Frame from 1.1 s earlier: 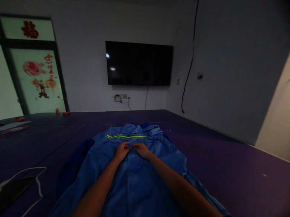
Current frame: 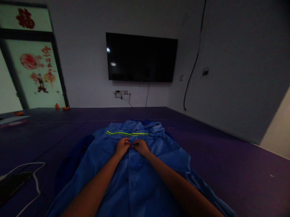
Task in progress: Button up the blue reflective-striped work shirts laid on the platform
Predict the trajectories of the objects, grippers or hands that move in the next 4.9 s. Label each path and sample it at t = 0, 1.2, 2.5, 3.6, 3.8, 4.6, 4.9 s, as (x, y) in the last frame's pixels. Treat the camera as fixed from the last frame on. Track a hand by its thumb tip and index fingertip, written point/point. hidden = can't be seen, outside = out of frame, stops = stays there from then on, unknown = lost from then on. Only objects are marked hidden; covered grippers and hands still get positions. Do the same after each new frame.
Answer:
left hand: (129, 144)/(130, 139) (130, 140)/(129, 146) (132, 141)/(131, 144) (132, 141)/(132, 145) (131, 141)/(132, 145) stops
right hand: (133, 147)/(132, 146) (134, 140)/(133, 144) (132, 143)/(133, 144) stops

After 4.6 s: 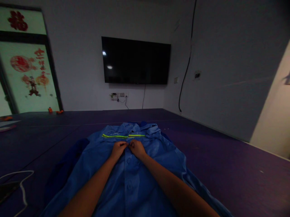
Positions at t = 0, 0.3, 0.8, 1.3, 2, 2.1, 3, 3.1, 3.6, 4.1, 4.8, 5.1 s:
right hand: (130, 147)/(129, 146) (130, 147)/(129, 146) (130, 147)/(130, 146) (130, 146)/(129, 146) (130, 146)/(129, 145) (130, 146)/(129, 145) (130, 146)/(128, 140) (130, 146)/(128, 141) (131, 146)/(129, 144) stops

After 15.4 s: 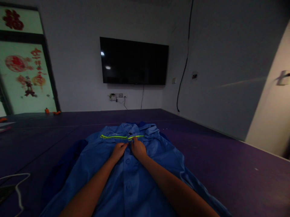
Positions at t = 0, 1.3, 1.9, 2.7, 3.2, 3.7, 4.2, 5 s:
light blue work shirt with reflective stripe: (128, 165) (129, 173) stops
left hand: (129, 143)/(124, 150) (128, 158)/(125, 165) (129, 160)/(125, 167) (129, 162)/(125, 166) (129, 161)/(125, 166) (129, 160)/(125, 165) (132, 166)/(124, 166) (129, 166)/(124, 169)
right hand: (132, 143)/(133, 140) (130, 163)/(130, 164) (129, 165)/(129, 165) (128, 165)/(130, 167) (129, 165)/(130, 167) (130, 164)/(131, 167) stops

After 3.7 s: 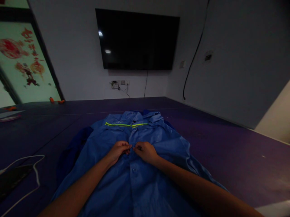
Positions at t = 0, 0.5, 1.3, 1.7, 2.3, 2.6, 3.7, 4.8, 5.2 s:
left hand: (133, 146)/(130, 150) (136, 151)/(129, 151) (134, 151)/(129, 154) (134, 153)/(130, 153) (134, 151)/(130, 154) stops
right hand: (134, 149)/(135, 152) (135, 149)/(135, 152) (136, 149)/(135, 151) (135, 149)/(135, 151) (135, 148)/(134, 151) (135, 148)/(134, 151) (135, 149)/(133, 150) (137, 150)/(132, 145) (136, 150)/(134, 147)

